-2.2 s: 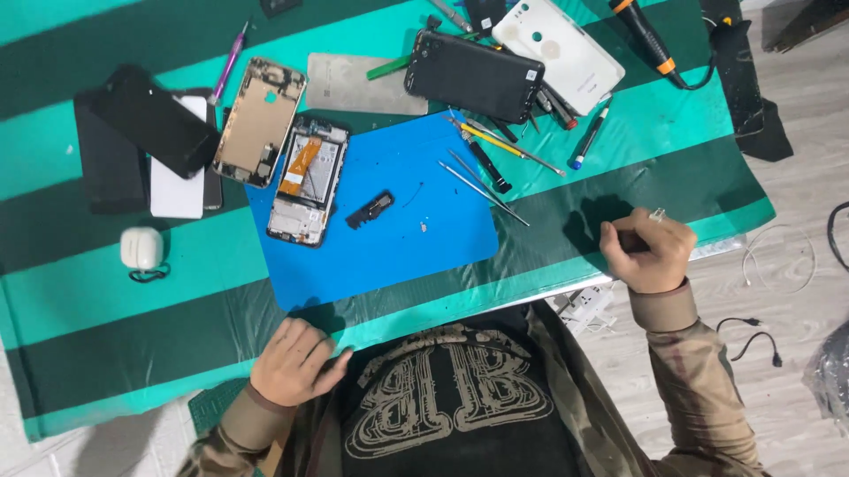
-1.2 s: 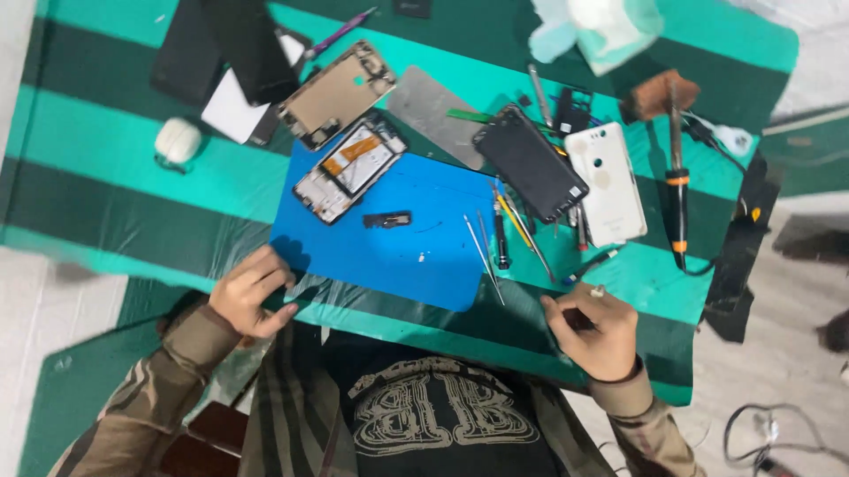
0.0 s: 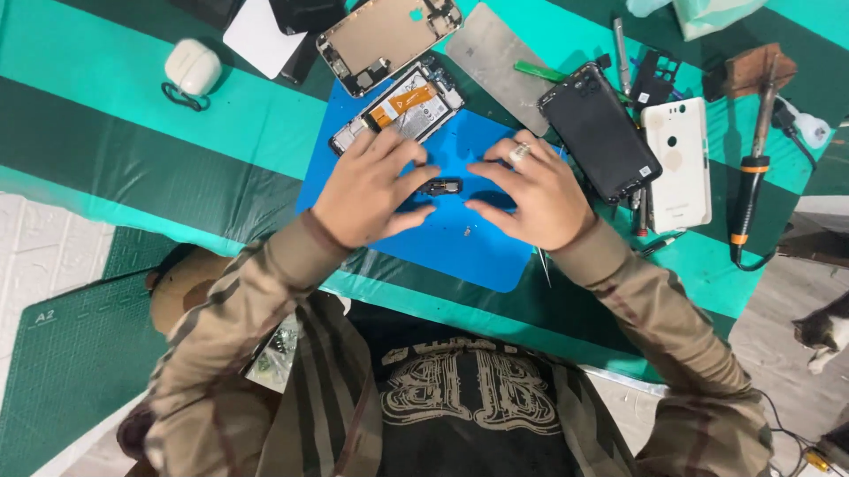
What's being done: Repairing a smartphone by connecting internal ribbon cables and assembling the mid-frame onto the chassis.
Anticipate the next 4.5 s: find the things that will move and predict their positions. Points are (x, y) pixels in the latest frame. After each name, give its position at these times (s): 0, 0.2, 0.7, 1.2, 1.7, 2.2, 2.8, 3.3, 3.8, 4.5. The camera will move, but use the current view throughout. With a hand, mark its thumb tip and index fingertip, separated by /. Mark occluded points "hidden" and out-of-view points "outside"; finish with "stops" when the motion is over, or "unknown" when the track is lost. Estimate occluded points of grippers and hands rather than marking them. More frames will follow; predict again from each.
black loudspeaker module: (439, 187) (440, 186) (443, 178) (450, 176) (487, 167) (506, 137) (532, 120) stops
left hand: (437, 200)/(433, 176) (441, 188)/(428, 180) (446, 173)/(435, 169) (447, 183)/(447, 168) (437, 165)/(438, 165) (479, 119)/(481, 121) (494, 119)/(505, 107) (499, 121)/(500, 105) (501, 121)/(518, 98) (499, 123)/(510, 100)
right hand: (470, 195)/(472, 174) (457, 183)/(465, 180) (458, 184)/(463, 171) (465, 180)/(471, 176) (514, 167)/(506, 160) (519, 143)/(532, 129) (547, 142)/(566, 123) (532, 151)/(554, 127) (532, 150)/(556, 123) (542, 148)/(559, 126)

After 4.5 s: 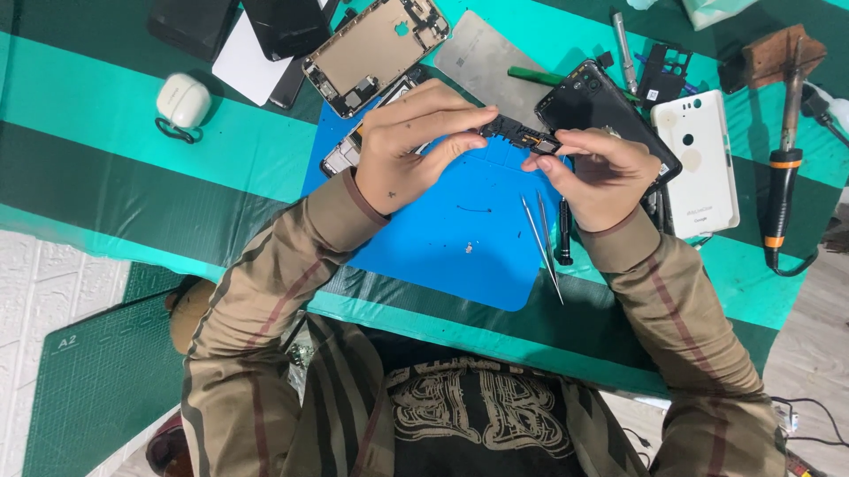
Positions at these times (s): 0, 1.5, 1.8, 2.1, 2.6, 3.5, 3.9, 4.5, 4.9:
left hand: (483, 138)/(491, 114) (479, 129)/(478, 123) (477, 130)/(487, 125) (471, 124)/(494, 118) (478, 130)/(464, 97) (473, 129)/(462, 95) (474, 131)/(464, 95) (478, 127)/(478, 108) (469, 114)/(491, 114)

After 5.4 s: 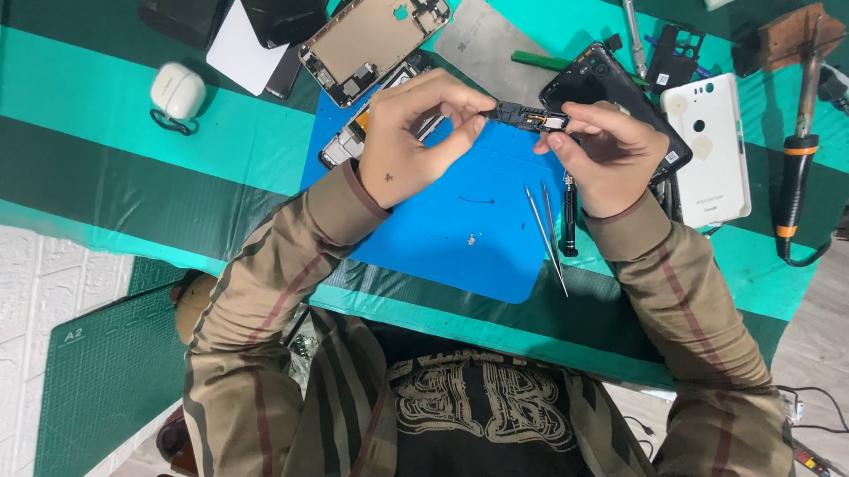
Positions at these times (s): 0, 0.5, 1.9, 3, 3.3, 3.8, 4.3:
black loudspeaker module: (527, 118) (526, 116) (529, 122) (527, 125) (525, 127) (531, 155) (527, 157)
left hand: (484, 115)/(492, 108) (487, 119)/(489, 105) (497, 128)/(503, 111) (487, 125)/(499, 110) (486, 127)/(498, 107) (506, 157)/(526, 141) (509, 157)/(523, 146)
right hand: (548, 133)/(561, 105) (546, 134)/(561, 105) (546, 142)/(560, 114) (543, 142)/(556, 113) (532, 151)/(556, 109) (516, 161)/(519, 162) (521, 156)/(523, 152)

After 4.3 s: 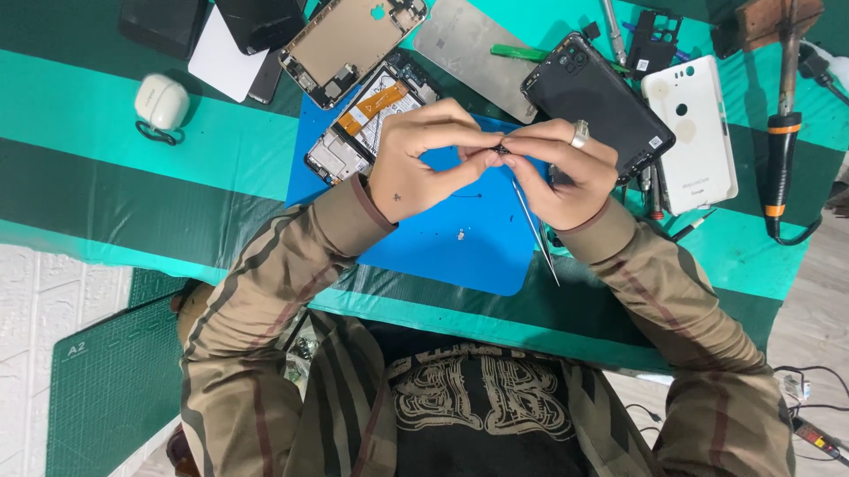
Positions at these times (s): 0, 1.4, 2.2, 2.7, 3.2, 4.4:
black loudspeaker module: (508, 150) (511, 152) (531, 163) (531, 126) (539, 119) (539, 115)
tiny black square component: hidden hidden (506, 164) (458, 173) stops
left hand: (491, 151)/(503, 139) (495, 143)/(509, 138) (503, 163)/(516, 152) (461, 180)/(464, 173) (421, 116)/(434, 104) (329, 75)/(303, 29)
right hand: (503, 149)/(504, 145) (504, 151)/(510, 154) (514, 167)/(515, 174) (528, 119)/(525, 135) (526, 115)/(507, 108) (536, 107)/(520, 99)

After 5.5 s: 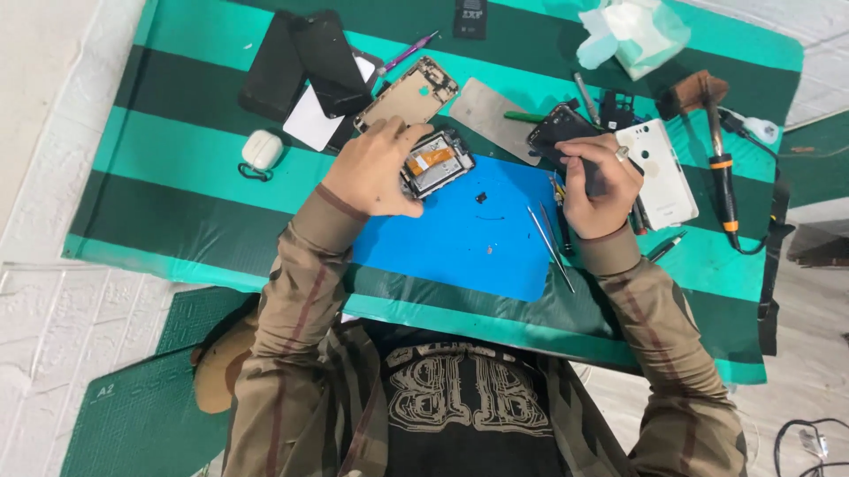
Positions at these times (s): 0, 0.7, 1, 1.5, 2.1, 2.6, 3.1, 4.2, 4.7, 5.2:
black loudspeaker module: (578, 159) (600, 163) (566, 198) (574, 192) hidden hidden hidden (617, 190) (537, 206) (535, 208)
phone chassis with battery and orange ribbon cable: (427, 166) (453, 157) (486, 188) (513, 177) (515, 153) (511, 164) (517, 162) (500, 142) (510, 146) (519, 148)
left hand: (416, 203)/(428, 133) (429, 181)/(437, 108) (452, 205)/(487, 138) (489, 186)/(496, 131) (503, 191)/(516, 174) (487, 201)/(497, 194) (495, 192)/(511, 173) (482, 180)/(494, 153) (504, 201)/(507, 166) (514, 228)/(518, 169)
right hand: (578, 152)/(559, 149) (610, 167)/(624, 166) (570, 203)/(558, 190) (561, 205)/(558, 197) (573, 208)/(561, 196) (564, 219)/(557, 220) (555, 222)/(549, 221) (607, 192)/(622, 176) (554, 213)/(568, 193) (554, 209)/(566, 193)

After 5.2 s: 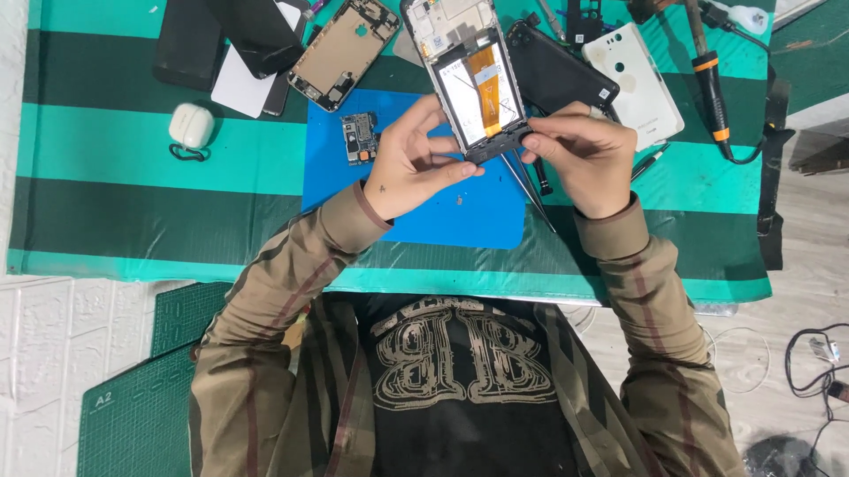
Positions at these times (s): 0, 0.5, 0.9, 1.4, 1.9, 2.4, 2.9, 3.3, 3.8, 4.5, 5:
black loudspeaker module: (499, 143) (510, 146) (561, 101) (536, 133) (507, 145) (520, 138) (527, 136) (507, 142) (500, 144) (493, 150) (493, 152)
phone chassis with battery and orange ribbon cable: (466, 73) (474, 75) (464, 74) (442, 59) (446, 61) (438, 62) (444, 67) (455, 72) (460, 76) stops
left hand: (474, 168)/(467, 98) (471, 169)/(474, 99) (469, 163)/(460, 92) (462, 150)/(449, 87) (464, 150)/(449, 88) (461, 151)/(445, 87) (465, 152)/(455, 84) (477, 172)/(461, 97) (474, 163)/(466, 102) (468, 166)/(464, 97) (469, 159)/(461, 101)
right hand: (521, 141)/(530, 120) (545, 135)/(548, 110) (582, 121)/(593, 119) (528, 145)/(521, 150) (501, 166)/(525, 115) (524, 143)/(550, 117) (538, 134)/(558, 108) (524, 148)/(543, 124) (517, 144)/(540, 121) (521, 142)/(534, 113) (521, 145)/(524, 126)

